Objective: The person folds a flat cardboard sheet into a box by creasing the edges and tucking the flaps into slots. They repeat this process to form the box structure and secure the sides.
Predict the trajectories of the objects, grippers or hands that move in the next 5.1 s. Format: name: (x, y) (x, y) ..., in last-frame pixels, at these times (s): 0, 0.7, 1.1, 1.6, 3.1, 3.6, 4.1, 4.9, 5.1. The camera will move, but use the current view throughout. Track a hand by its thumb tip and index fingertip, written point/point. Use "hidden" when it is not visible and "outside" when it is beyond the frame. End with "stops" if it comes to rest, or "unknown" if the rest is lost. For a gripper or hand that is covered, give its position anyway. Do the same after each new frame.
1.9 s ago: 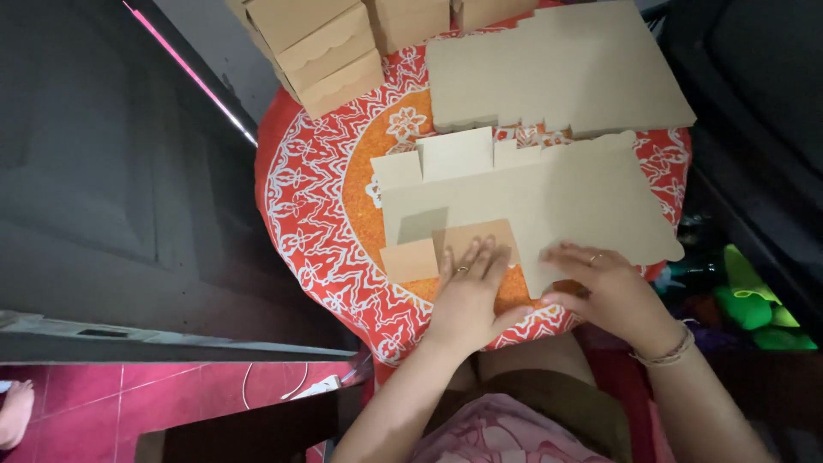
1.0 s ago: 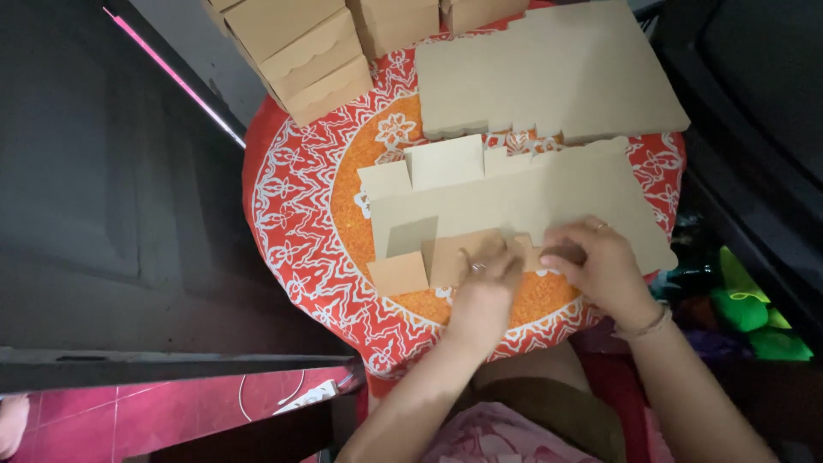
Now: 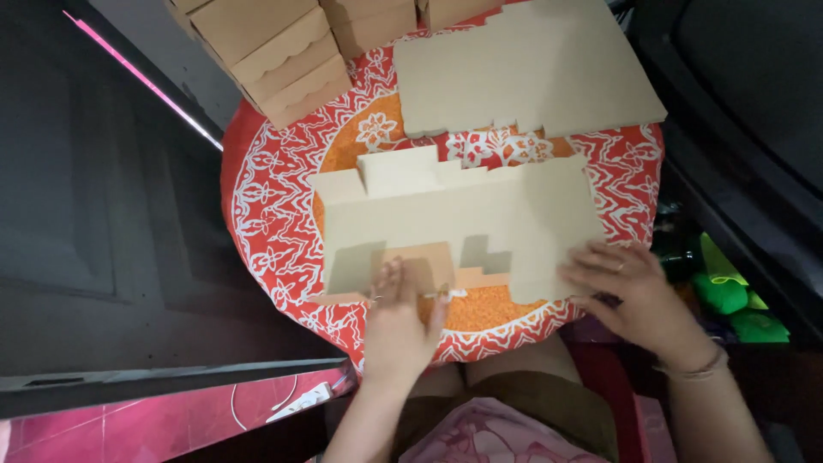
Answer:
die-cut cardboard box blank: (457, 231) (431, 235) (432, 238) (430, 241) (426, 249) (443, 267) (423, 253) (403, 224) (388, 219)
left hand: (443, 296)/(406, 262) (532, 343)/(521, 292) (535, 330)/(521, 278) (537, 335)/(527, 280) (527, 330)/(527, 333) (499, 366)/(508, 373) (360, 355)/(314, 356) (323, 291)/(282, 282) (388, 292)/(359, 296)
right hand: (578, 301)/(562, 272) (537, 278)/(533, 272) (537, 312)/(525, 282) (544, 327)/(535, 280) (553, 330)/(563, 325) (586, 295)/(614, 256) (523, 262)/(547, 186) (536, 272)/(538, 252) (532, 271)/(525, 256)

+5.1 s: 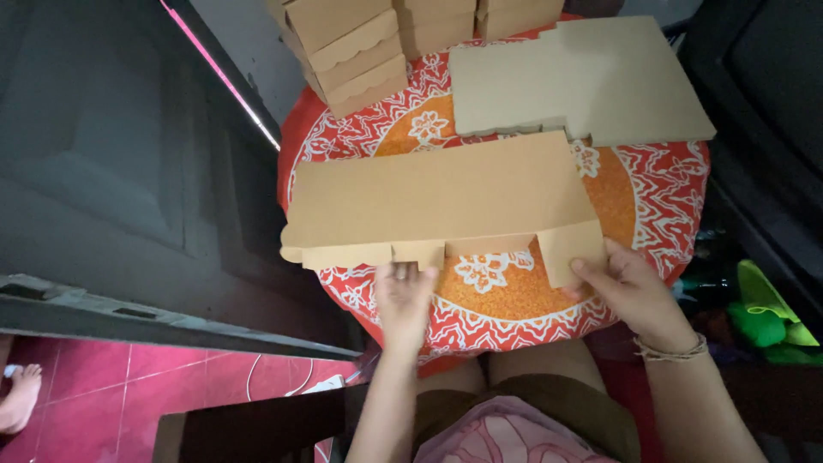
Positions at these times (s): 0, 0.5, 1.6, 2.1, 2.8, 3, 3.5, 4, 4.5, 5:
die-cut cardboard box blank: (440, 203) (418, 227) (453, 226) (462, 222) (465, 225) (467, 228) (464, 228) (469, 228) (466, 225) (462, 227)
left hand: (433, 272)/(407, 273) (416, 274)/(392, 267) (455, 150)/(420, 164) (478, 165)/(464, 152) (486, 182)/(461, 139) (478, 179)/(448, 140) (418, 215)/(388, 174) (416, 263)/(380, 216) (521, 336)/(485, 246) (574, 320)/(553, 250)
right hand: (576, 264)/(568, 251) (592, 202)/(560, 201) (535, 154)/(544, 127) (551, 149)/(564, 125) (555, 162)/(566, 141) (552, 162)/(562, 141) (553, 161)/(563, 142) (556, 162)/(570, 141) (555, 213)/(559, 172) (600, 304)/(588, 258)

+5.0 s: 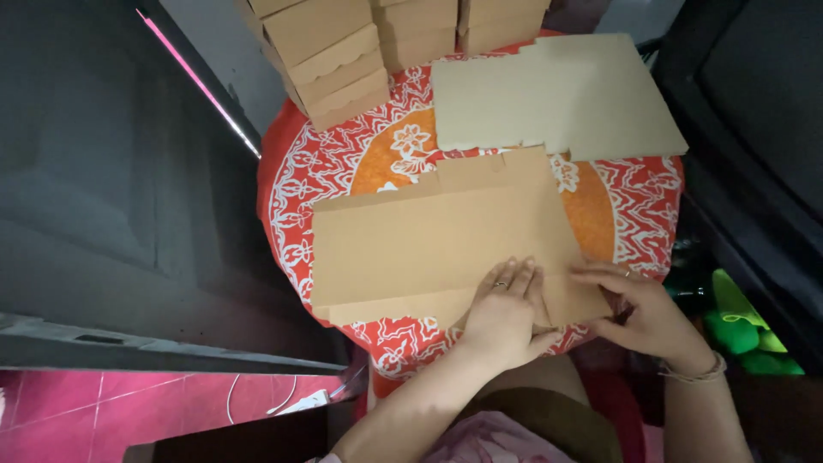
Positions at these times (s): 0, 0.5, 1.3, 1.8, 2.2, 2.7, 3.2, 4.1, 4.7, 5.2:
left hand: (561, 338)/(538, 268) (580, 342)/(558, 266) (594, 372)/(554, 271) (589, 373)/(545, 260) (585, 376)/(554, 268) (524, 344)/(509, 276) (507, 350)/(503, 281) (513, 316)/(504, 270) (516, 334)/(480, 270) (465, 362)/(448, 278)
right hand: (586, 321)/(573, 276) (554, 257)/(583, 231) (560, 282)/(554, 237) (558, 305)/(569, 264) (560, 318)/(559, 280) (554, 315)/(560, 273) (538, 346)/(539, 281) (520, 279)/(514, 263) (518, 296)/(515, 266) (521, 285)/(524, 259)

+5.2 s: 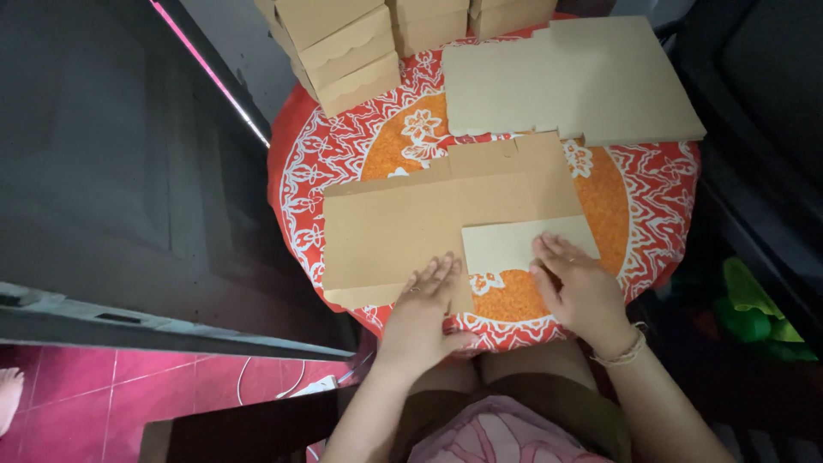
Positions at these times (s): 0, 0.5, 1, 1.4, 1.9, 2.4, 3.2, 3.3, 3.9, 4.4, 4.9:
left hand: (472, 345)/(456, 262) (460, 318)/(452, 272) (464, 315)/(453, 271) (459, 314)/(454, 271) (461, 322)/(452, 273) (460, 320)/(455, 271) (425, 315)/(422, 269) (423, 306)/(425, 269) (390, 323)/(396, 269) (371, 284)/(387, 278) (381, 269)/(380, 276)
right hand: (530, 270)/(533, 244) (529, 274)/(535, 242) (526, 273)/(534, 241) (522, 270)/(531, 242) (523, 270)/(531, 244) (507, 281)/(508, 255) (451, 317)/(455, 283) (453, 325)/(453, 278) (454, 331)/(449, 274) (450, 317)/(449, 272) (444, 297)/(446, 272)

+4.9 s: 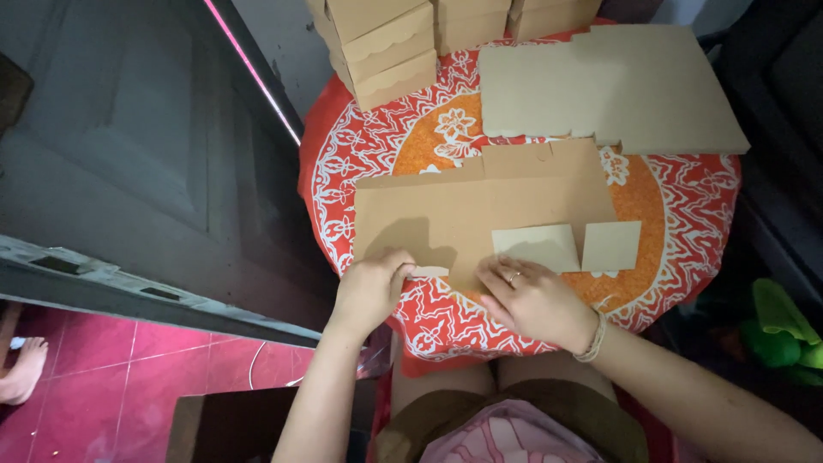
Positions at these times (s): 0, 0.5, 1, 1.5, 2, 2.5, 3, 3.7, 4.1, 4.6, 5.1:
die-cut cardboard box blank: (484, 226) (484, 223) (484, 223) (485, 222) (483, 222) (483, 222) (485, 223) (501, 230) (521, 234) stops
left hand: (411, 266)/(409, 272) (445, 297)/(446, 268) (477, 319)/(455, 267) (458, 325)/(424, 274) (452, 320)/(419, 267) (440, 312)/(392, 256) (363, 292)/(375, 276) (376, 302)/(385, 288) (412, 338)/(418, 325) (416, 317)/(402, 318) (415, 315)/(404, 313)
right hand: (474, 298)/(476, 272) (479, 268)/(484, 238) (480, 292)/(460, 265) (469, 305)/(445, 277) (462, 307)/(439, 273) (477, 309)/(468, 268) (517, 303)/(510, 271) (522, 269)/(531, 271) (546, 275)/(548, 268) (519, 307)/(488, 284) (498, 300)/(479, 290)

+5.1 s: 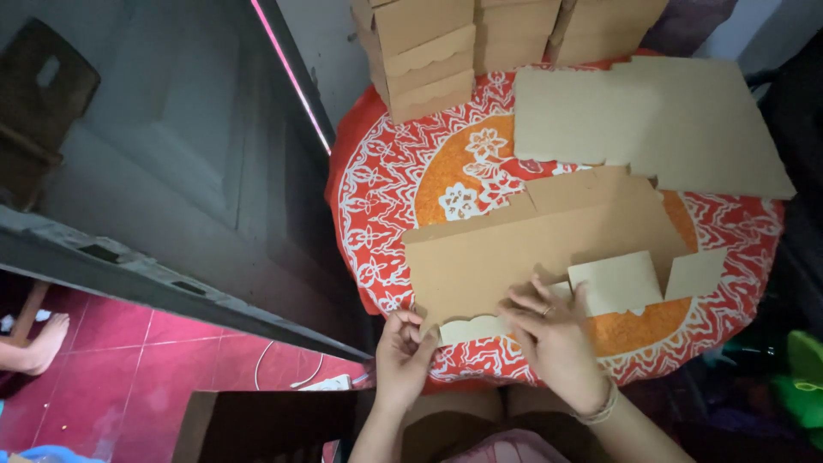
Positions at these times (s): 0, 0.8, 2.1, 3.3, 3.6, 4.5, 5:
die-cut cardboard box blank: (543, 257) (467, 302) (469, 268) (470, 265) (469, 264) (486, 267) (508, 269)
left hand: (433, 328)/(421, 326) (397, 332)/(404, 331) (566, 329)/(567, 311) (581, 372)/(553, 301) (574, 372)/(532, 293) (483, 340)/(489, 327) (502, 315)/(503, 294)
right hand: (518, 323)/(500, 311) (534, 388)/(514, 389) (606, 300)/(612, 284) (570, 360)/(566, 296) (569, 360)/(567, 291) (551, 308)/(554, 312) (583, 322)/(573, 313)

